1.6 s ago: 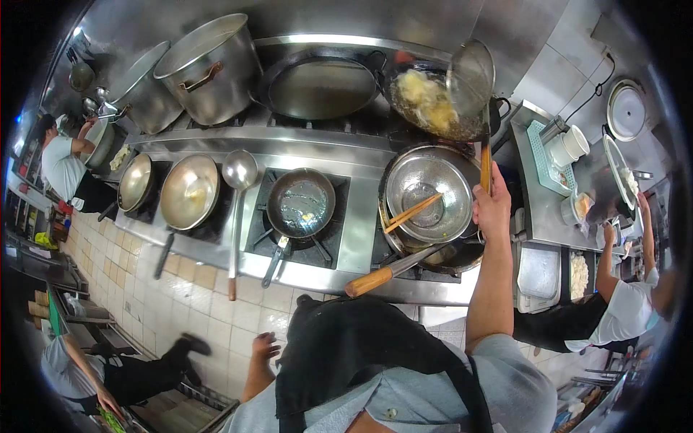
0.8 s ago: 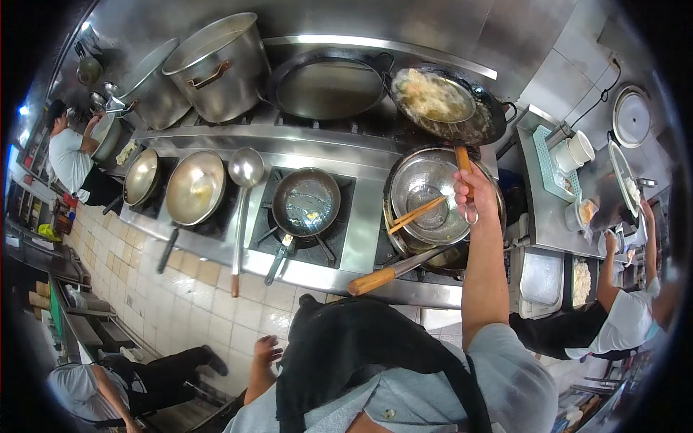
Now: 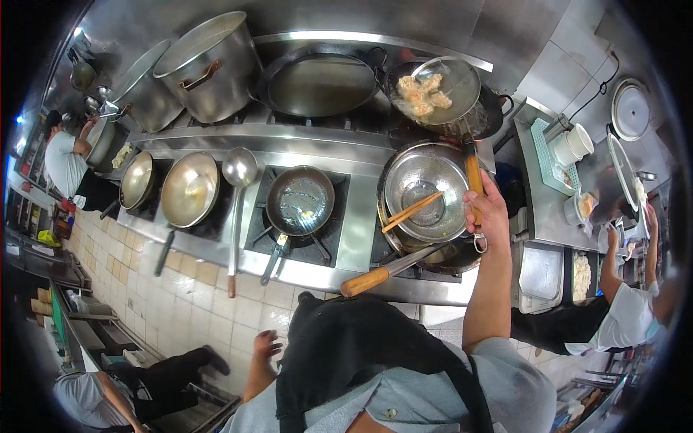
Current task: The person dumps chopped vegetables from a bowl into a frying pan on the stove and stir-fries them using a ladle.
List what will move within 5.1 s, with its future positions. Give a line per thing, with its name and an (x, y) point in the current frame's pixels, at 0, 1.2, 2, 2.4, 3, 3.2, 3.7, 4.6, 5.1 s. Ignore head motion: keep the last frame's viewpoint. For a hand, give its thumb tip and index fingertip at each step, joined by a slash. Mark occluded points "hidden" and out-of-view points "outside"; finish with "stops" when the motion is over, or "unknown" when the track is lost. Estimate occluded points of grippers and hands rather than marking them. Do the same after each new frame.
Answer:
mesh skimmer with wooden handle: (450, 95) (469, 101) (446, 101) (453, 90) (474, 84) (491, 111) (485, 211) (444, 286) (444, 286)
left hand: (273, 331)/(272, 330) (275, 332)/(273, 332) (275, 333)/(275, 330) (273, 333)/(273, 331) (260, 324)/(259, 323) (251, 322)/(250, 321) (247, 323)/(246, 321) (238, 373)/(239, 372) (207, 362)/(210, 360)
right hand: (471, 193)/(477, 171) (466, 188)/(475, 165) (470, 192)/(469, 172) (460, 194)/(473, 170) (469, 212)/(488, 186) (486, 274)/(510, 247) (493, 335)/(502, 309) (264, 322)/(259, 307) (210, 313)/(211, 301)

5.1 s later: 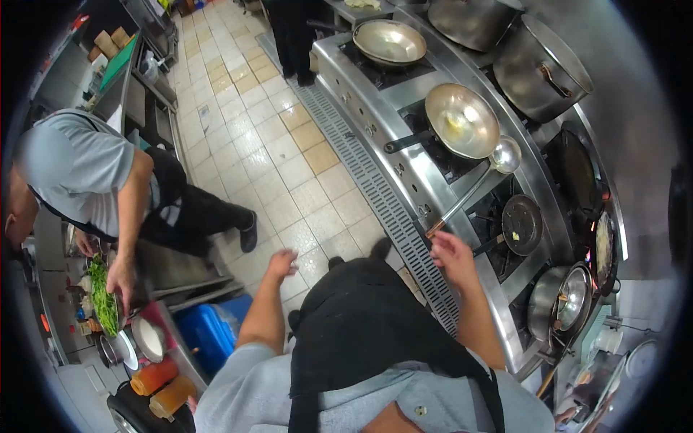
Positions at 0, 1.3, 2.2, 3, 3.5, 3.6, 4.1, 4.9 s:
long steel ladle: (483, 178) (483, 178) (496, 178) (500, 154) (480, 158) (481, 158) (501, 139) (521, 151)
left hand: (296, 252)/(293, 251) (389, 169)/(395, 172) (388, 172)/(395, 180) (389, 173)/(393, 176) (399, 130)/(408, 144) (408, 130)/(415, 144) (421, 144)/(418, 151) (452, 153)/(449, 159)
right hand: (435, 247)/(435, 235) (438, 225)/(441, 227) (477, 216)/(471, 217) (497, 209)/(507, 200) (466, 193)/(477, 185) (462, 201)/(480, 191) (462, 201)/(486, 189) (491, 236)/(509, 220)

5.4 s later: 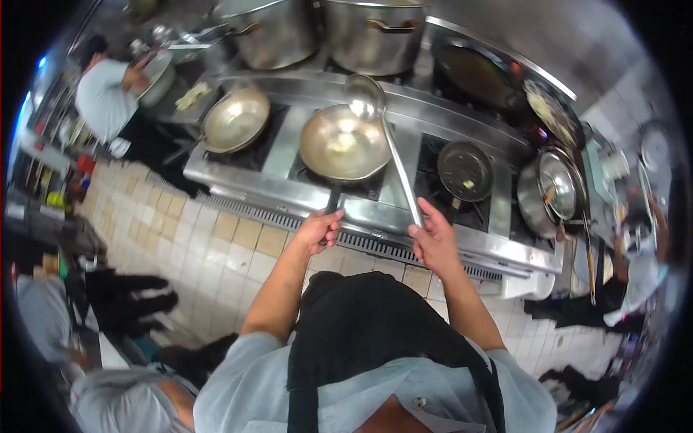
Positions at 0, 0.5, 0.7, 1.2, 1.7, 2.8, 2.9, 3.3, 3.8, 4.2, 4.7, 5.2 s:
long steel ladle: (388, 135) (419, 164) (409, 162) stops
left hand: (343, 213)/(342, 217) (319, 201)/(328, 210) (298, 213)/(315, 218) (298, 298)/(302, 299) (303, 331)/(305, 335) (285, 332)/(287, 333) (285, 333)/(288, 334) (286, 338)/(288, 338) (285, 324)/(285, 323) (285, 327)/(285, 327) stops
right hand: (412, 229)/(420, 200) (416, 225)/(424, 210) (408, 225)/(417, 212) (406, 234)/(415, 212) (418, 253)/(425, 227) (423, 299)/(426, 289) (423, 296)/(427, 286) (427, 312)/(432, 304) stops

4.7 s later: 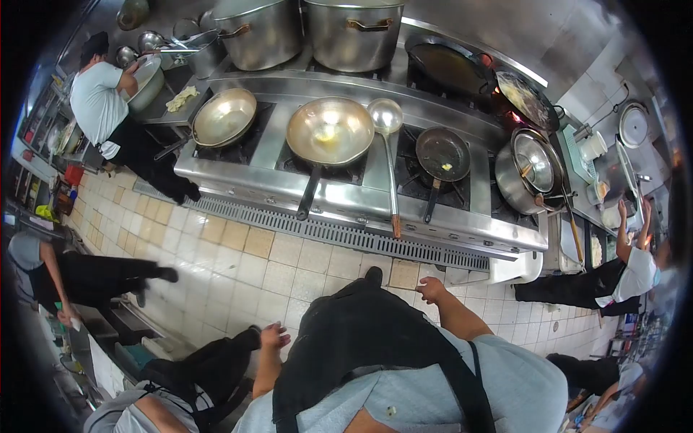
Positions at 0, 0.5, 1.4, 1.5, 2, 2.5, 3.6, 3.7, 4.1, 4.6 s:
left hand: (278, 322)/(278, 323) (280, 322)/(281, 324) (291, 308)/(293, 313) (295, 305)/(297, 310) (296, 274)/(297, 284) (294, 262)/(290, 253) (297, 263)/(298, 277) (301, 269)/(300, 280) (309, 288)/(303, 286) (308, 289)/(306, 295)
right hand: (415, 290)/(419, 282) (419, 292)/(423, 285) (427, 273)/(430, 270) (430, 264)/(432, 265) (430, 264)/(434, 264) (419, 252)/(424, 253) (419, 250)/(423, 251) (420, 250)/(423, 251) (424, 254)/(427, 255) (444, 275)/(447, 276)

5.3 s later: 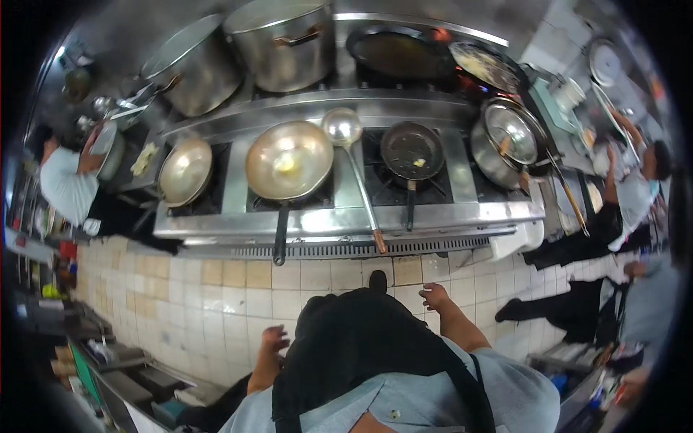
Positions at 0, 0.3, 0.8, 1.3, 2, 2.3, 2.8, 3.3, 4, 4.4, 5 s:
left hand: (288, 340)/(282, 325) (279, 330)/(276, 320) (282, 319)/(281, 312) (300, 314)/(298, 307) (307, 315)/(304, 307) (308, 316)/(307, 309) (308, 319)/(307, 310) (307, 320)/(306, 310) (306, 317)/(301, 307) (305, 307)/(302, 306) (307, 308)/(305, 310)
right hand: (418, 293)/(422, 288) (417, 317)/(423, 311) (421, 321)/(428, 315) (445, 308)/(452, 303) (450, 308)/(455, 303) (448, 307)/(452, 303) (448, 308)/(452, 303) (446, 309)/(451, 304) (446, 309)/(449, 303) (447, 308)/(449, 301) (450, 300)/(453, 294)

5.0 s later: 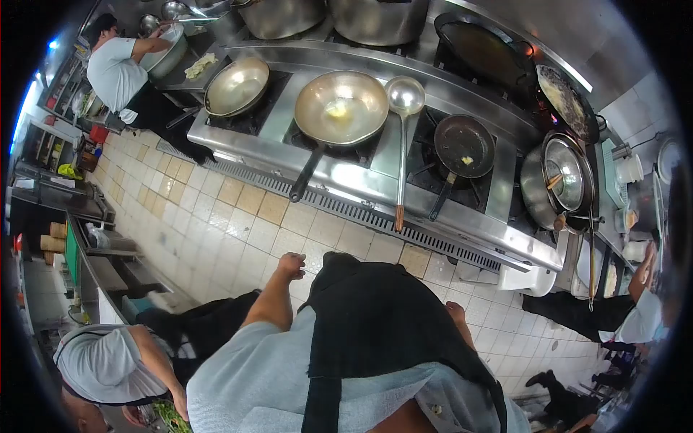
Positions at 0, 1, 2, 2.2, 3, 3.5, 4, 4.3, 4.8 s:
steel colander bowl: hidden (195, 296) (246, 313) (243, 313) (249, 312) (240, 298) (214, 211) (287, 128) (362, 87)
chopped green vegetables: (170, 417) (170, 417) (280, 327) (284, 329) (280, 326) (267, 307) (239, 214) (289, 129) (337, 82)
left hand: (305, 255)/(302, 257) (244, 244)/(256, 238) (191, 298)/(210, 273) (192, 303)/(211, 279) (213, 307)/(227, 282) (206, 297)/(218, 269) (169, 211)/(179, 206) (247, 126)/(269, 121) (246, 160)/(259, 161)
right hand: (441, 306)/(447, 301) (443, 304)/(448, 297) (317, 184)/(329, 187) (322, 182)/(330, 186) (329, 180)/(328, 188) (312, 215)/(312, 223) (261, 196)/(255, 206) (331, 145)/(326, 139) (382, 105)/(388, 112)

